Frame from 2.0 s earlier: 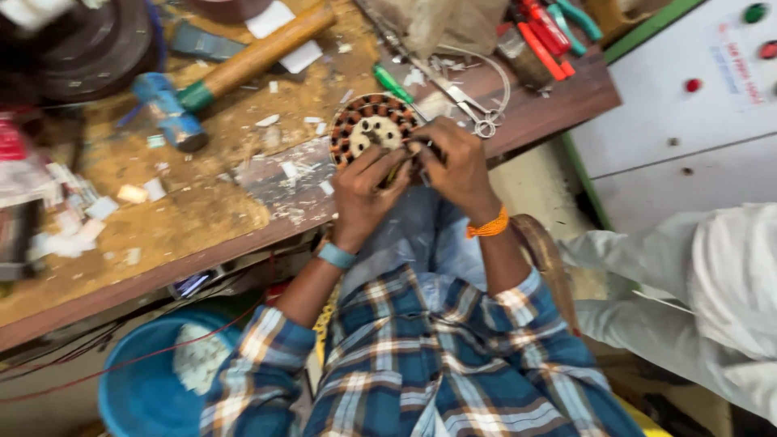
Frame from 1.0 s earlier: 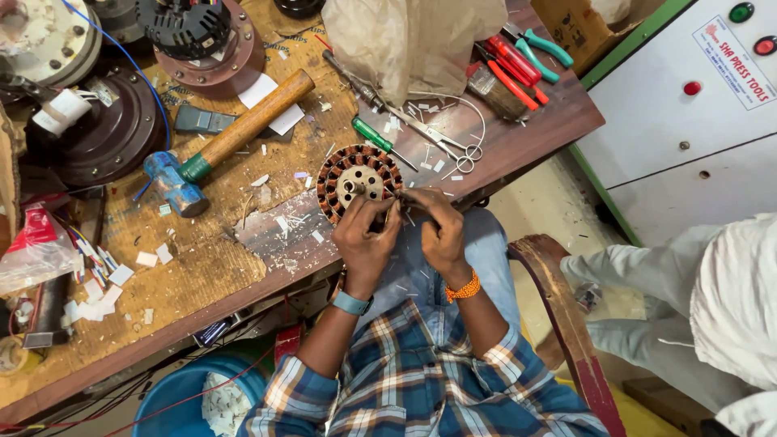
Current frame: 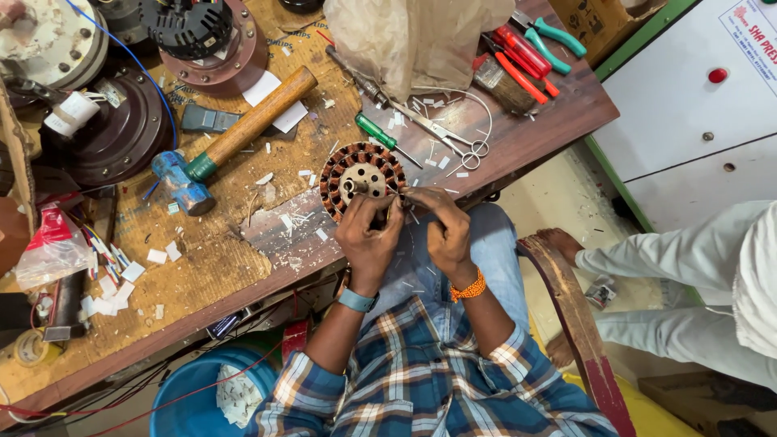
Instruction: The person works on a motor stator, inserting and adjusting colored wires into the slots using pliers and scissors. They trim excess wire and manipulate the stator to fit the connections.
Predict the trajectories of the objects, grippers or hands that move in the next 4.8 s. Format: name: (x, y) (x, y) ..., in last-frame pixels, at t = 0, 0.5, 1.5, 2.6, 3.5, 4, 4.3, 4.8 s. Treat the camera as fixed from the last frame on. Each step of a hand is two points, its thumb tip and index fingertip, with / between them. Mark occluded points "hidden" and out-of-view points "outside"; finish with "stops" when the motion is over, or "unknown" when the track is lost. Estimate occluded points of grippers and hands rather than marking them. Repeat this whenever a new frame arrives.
right hand: (437, 218)/(411, 189) (435, 220)/(410, 188) (438, 224)/(412, 186) (440, 224)/(410, 189) (431, 214)/(420, 180) (412, 192)/(419, 191) (413, 204)/(420, 186) (411, 202)/(407, 199)

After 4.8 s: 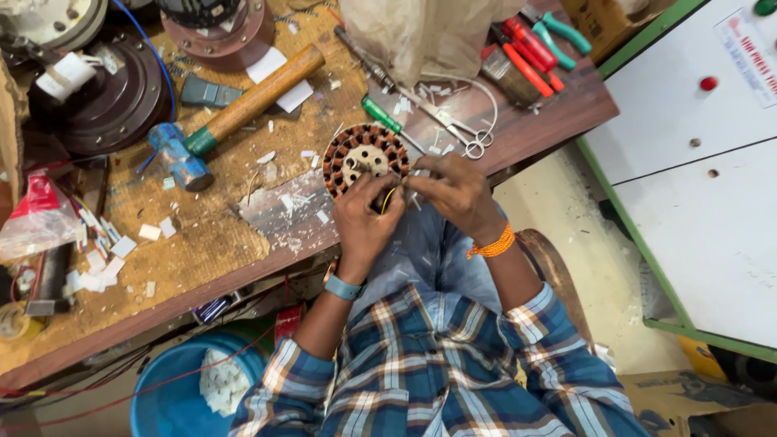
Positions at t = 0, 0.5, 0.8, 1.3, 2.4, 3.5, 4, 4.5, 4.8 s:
round copper-wound motor stator: (365, 165) (332, 165) (327, 154) (344, 159) (360, 165) stops
left hand: (399, 188)/(394, 175) (381, 193)/(377, 175) (367, 174)/(362, 164) (378, 193)/(379, 179) (381, 197)/(380, 183) (384, 192)/(381, 181) stops
right hand: (414, 186)/(411, 181) (386, 196)/(388, 183) (381, 207)/(380, 176) (398, 199)/(393, 186) (401, 195)/(399, 187) (395, 191)/(397, 176) (400, 195)/(400, 182) (399, 188)/(396, 173) (398, 203)/(395, 172)

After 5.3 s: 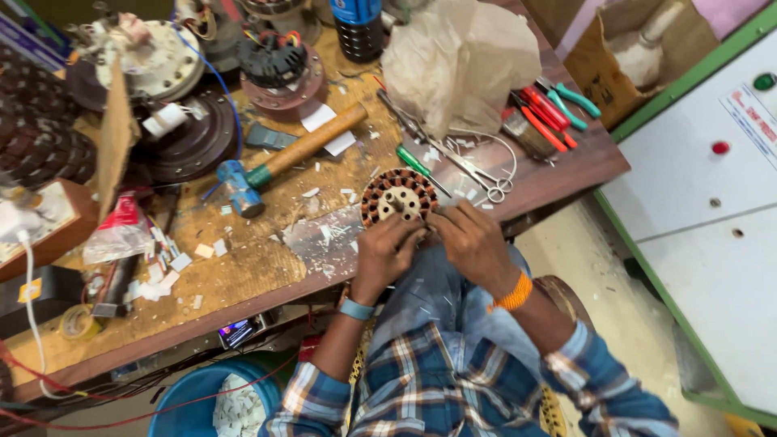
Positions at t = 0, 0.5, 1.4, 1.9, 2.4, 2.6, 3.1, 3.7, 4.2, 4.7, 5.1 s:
round copper-wound motor stator: (399, 204) (404, 210) (395, 188) (374, 196) stops
short blue wire: hidden hidden hidden hidden hidden hidden hidden hidden (426, 296) (410, 285) (415, 289)
left hand: (422, 232)/(421, 225) (406, 223)/(383, 183) (393, 190)/(375, 163) (267, 303)/(234, 298) (266, 259)/(243, 262) (259, 258)/(238, 261) (252, 250)/(232, 254) (300, 358)/(292, 340) (410, 299)/(413, 287) (380, 288)/(384, 277) (398, 290)/(403, 269)
right hand: (438, 227)/(431, 217) (457, 257)/(441, 267) (443, 285)/(433, 291) (451, 280)/(441, 284) (450, 267)/(443, 275) (448, 267)/(442, 274) (446, 266)/(439, 271) (406, 269)/(407, 257) (450, 306)/(438, 293) (442, 292)/(453, 268) (439, 301)/(432, 286)

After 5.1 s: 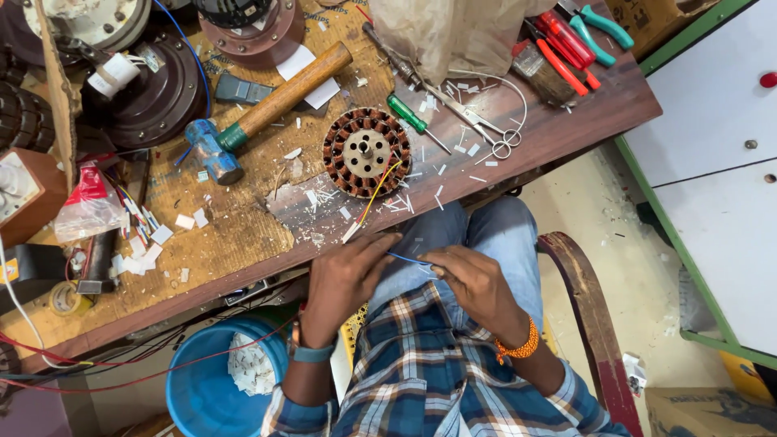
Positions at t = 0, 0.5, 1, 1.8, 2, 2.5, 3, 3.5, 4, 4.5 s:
round copper-wound motor stator: (367, 153) (367, 153) (367, 151) (370, 148) (369, 150) (371, 150) (369, 149) (369, 151) (370, 149) (351, 149)
short blue wire: (409, 259) (373, 237) (338, 216) hidden hidden hidden hidden hidden hidden hidden
left hand: (391, 261)/(396, 238) (371, 229)/(370, 214) (324, 182)/(335, 185) (398, 179)/(397, 162) (386, 177)/(393, 165) (404, 179)/(411, 161) (415, 177)/(416, 163) (424, 174)/(424, 167) (420, 163)/(418, 153) (400, 173)/(401, 155)
right hand: (435, 270)/(427, 255) (471, 243)/(465, 242) (401, 195)/(396, 166) (420, 173)/(417, 164) (423, 173)/(424, 169) (428, 169)/(429, 163) (445, 172)/(442, 170) (451, 170)/(449, 165) (451, 168)/(448, 163) (424, 171)/(423, 161)

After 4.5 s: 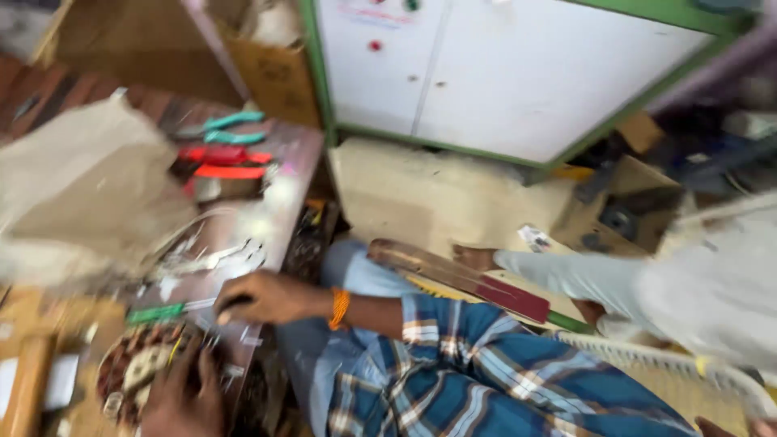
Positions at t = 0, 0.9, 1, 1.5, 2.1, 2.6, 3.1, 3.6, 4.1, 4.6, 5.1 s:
round copper-wound motor stator: (152, 370) (143, 364) (146, 364) (145, 364) (149, 363) (152, 361) (149, 362) (154, 360) (157, 358) (153, 360) (159, 354)
left hand: (208, 344)/(192, 333) (210, 341)/(200, 333) (209, 333)/(198, 328) (198, 345)/(190, 338) (209, 338)/(200, 329) (213, 330)/(209, 323) (205, 328)/(198, 322) (221, 329)/(212, 324) (224, 326)/(217, 322) (220, 329)/(213, 322) (223, 324)/(217, 323)
right hand: (219, 325)/(216, 315) (217, 308)/(220, 304) (212, 309)/(217, 306) (210, 317)/(213, 310) (207, 322)/(213, 313) (208, 320)/(219, 307) (226, 324)/(224, 315) (235, 333)/(227, 323) (219, 309)/(215, 303) (223, 315)/(219, 307) (212, 307)/(211, 296)

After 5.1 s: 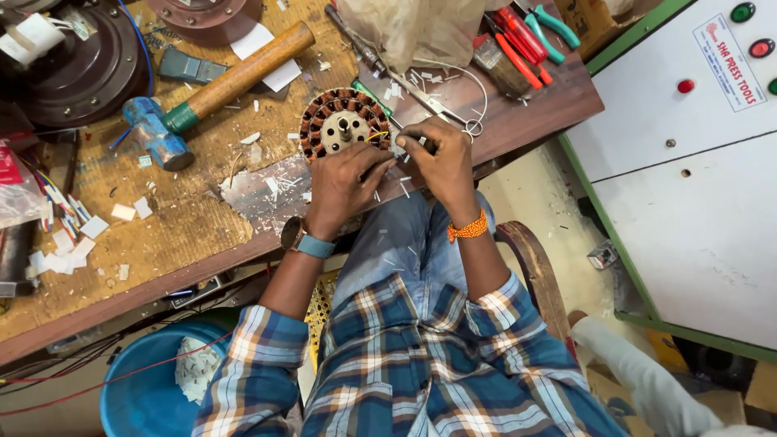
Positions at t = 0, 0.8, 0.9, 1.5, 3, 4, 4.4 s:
right hand: (399, 139)/(405, 131) (404, 158)/(405, 149) (399, 145)/(403, 136) (398, 170)/(397, 162) (403, 153)/(405, 146) (403, 165)/(400, 141) (407, 163)/(402, 141)

